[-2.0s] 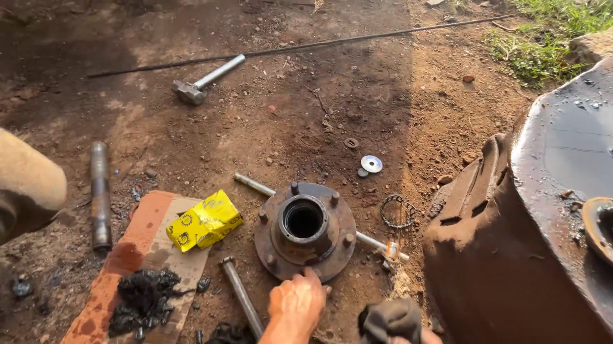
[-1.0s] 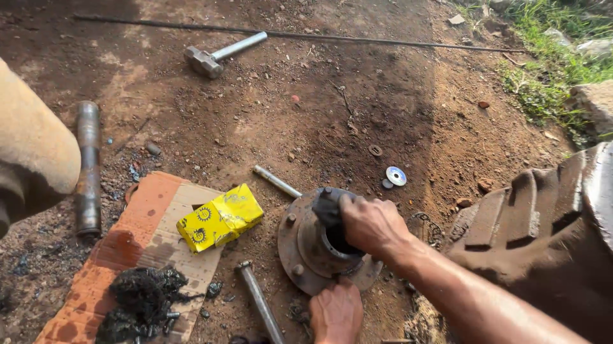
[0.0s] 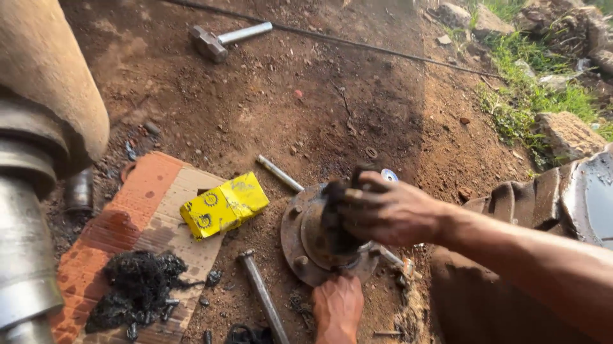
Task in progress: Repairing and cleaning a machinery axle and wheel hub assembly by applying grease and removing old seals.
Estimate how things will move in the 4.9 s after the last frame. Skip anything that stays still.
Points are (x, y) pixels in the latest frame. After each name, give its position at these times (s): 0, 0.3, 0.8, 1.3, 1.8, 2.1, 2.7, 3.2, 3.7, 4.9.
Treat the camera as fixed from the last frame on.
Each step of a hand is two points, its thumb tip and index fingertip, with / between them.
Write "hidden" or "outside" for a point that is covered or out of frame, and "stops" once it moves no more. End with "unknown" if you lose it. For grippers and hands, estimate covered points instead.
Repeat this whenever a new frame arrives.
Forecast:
dark greasy rag: (340, 215) (338, 210) (351, 221) (409, 238) (360, 226) (352, 216) (377, 223) (356, 220) (353, 218) (352, 216)
right hand: (366, 231)/(351, 227) (390, 233)/(364, 236) (358, 232)/(357, 231) (398, 219)/(374, 200) (391, 237)/(369, 231) (354, 239)/(358, 237) (398, 221)/(374, 202) (375, 234)/(368, 230) (358, 240)/(363, 238) (382, 233)/(356, 228)

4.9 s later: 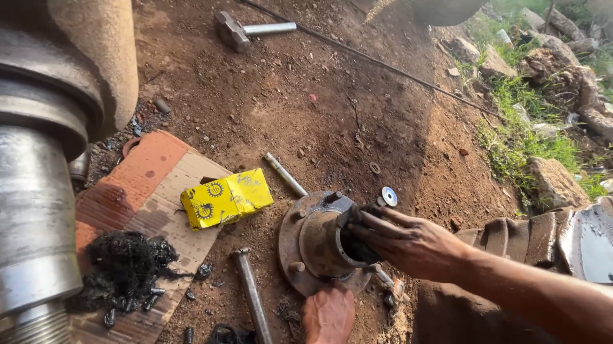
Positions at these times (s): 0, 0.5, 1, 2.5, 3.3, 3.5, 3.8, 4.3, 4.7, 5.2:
rusty metal wheel hub: (325, 244) (325, 242) (321, 246) (291, 298) (299, 271) (294, 267) (294, 277) (321, 249) (327, 252) (327, 252)
dark greasy rag: (358, 232) (353, 233) (416, 329) (348, 268) (421, 338) (375, 323) (315, 259) (326, 254) (321, 262) (375, 281)
long steel socket wrench: (287, 177) (287, 177) (287, 177) (329, 261) (389, 239) stops
left hand: (343, 306)/(336, 311) (341, 302)/(332, 304) (331, 293)/(323, 298) (279, 309)/(284, 298) (298, 201)/(289, 220) (297, 182)/(276, 204) (312, 214)/(288, 226) (338, 183)/(325, 205) (335, 179)/(306, 208) (335, 173)/(306, 204)
right hand: (384, 253)/(360, 245) (364, 260)/(355, 245) (427, 329)/(413, 303) (361, 272)/(358, 268) (441, 329)/(421, 306) (384, 334)/(377, 293) (323, 298)/(313, 282) (325, 286)/(318, 259) (321, 263)/(313, 256) (384, 268)/(371, 252)

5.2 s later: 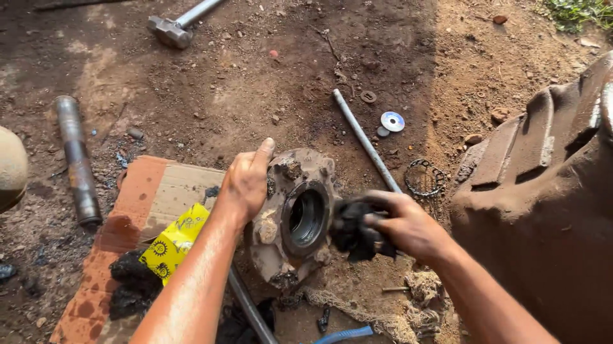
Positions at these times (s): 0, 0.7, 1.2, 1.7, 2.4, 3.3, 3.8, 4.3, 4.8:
dark greasy rag: (359, 228) (303, 230) (333, 210) (306, 212) (301, 218) (307, 220) (301, 215) (301, 217) (293, 220)
left hand: (266, 137)/(259, 178) (262, 143)/(257, 174) (262, 138)/(261, 173) (267, 138)/(261, 176) (267, 140)/(266, 176) (264, 155)/(260, 174) (266, 150)/(260, 173) (261, 162)/(264, 161) (266, 163)/(267, 162)
right hand: (364, 212)/(350, 199) (321, 245)/(312, 218) (343, 233)/(338, 216) (318, 236)/(301, 221) (326, 237)/(296, 216) (307, 245)/(303, 228) (314, 229)/(288, 220) (310, 226)/(294, 212) (291, 226)/(291, 227)

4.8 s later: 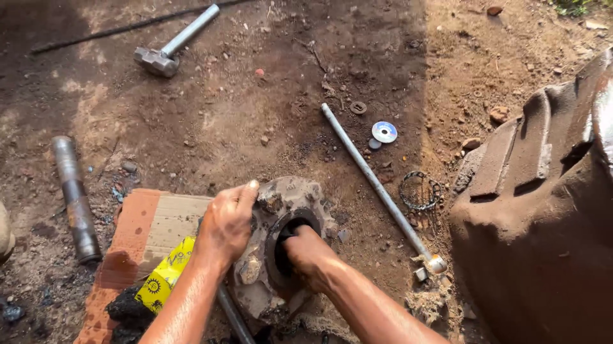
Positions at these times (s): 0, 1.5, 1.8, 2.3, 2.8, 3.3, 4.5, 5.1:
dark greasy rag: (287, 243) (289, 253) (296, 268) (291, 249) (285, 256) (343, 248) (321, 239) (289, 236)
left hand: (249, 192)/(252, 189) (244, 179)/(247, 198) (244, 181)/(245, 201) (242, 194)/(246, 194) (242, 179)/(247, 199) (243, 190)/(244, 194) (244, 182)/(246, 197) (244, 190)/(250, 183)
right hand: (286, 250)/(286, 250) (316, 258)/(294, 232) (315, 263)/(302, 242) (308, 262)/(294, 250) (291, 264)/(281, 261) (347, 247)/(336, 232) (330, 246)/(312, 228) (291, 260)/(291, 253)

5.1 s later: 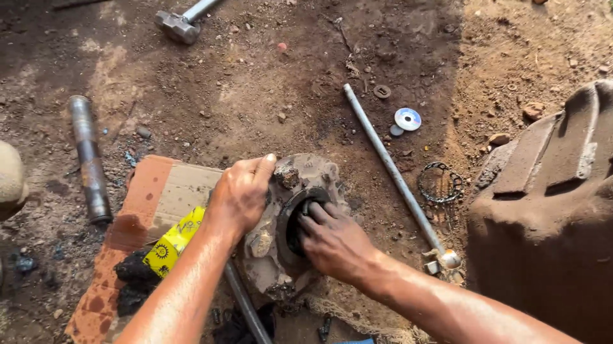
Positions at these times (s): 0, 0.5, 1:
dark greasy rag: (305, 218) (348, 211) (286, 264)
left hand: (265, 167)/(270, 160) (265, 157)/(262, 182) (262, 166)/(261, 173)
right hand: (305, 243)/(305, 235) (332, 223)/(324, 212) (309, 263)/(288, 255)

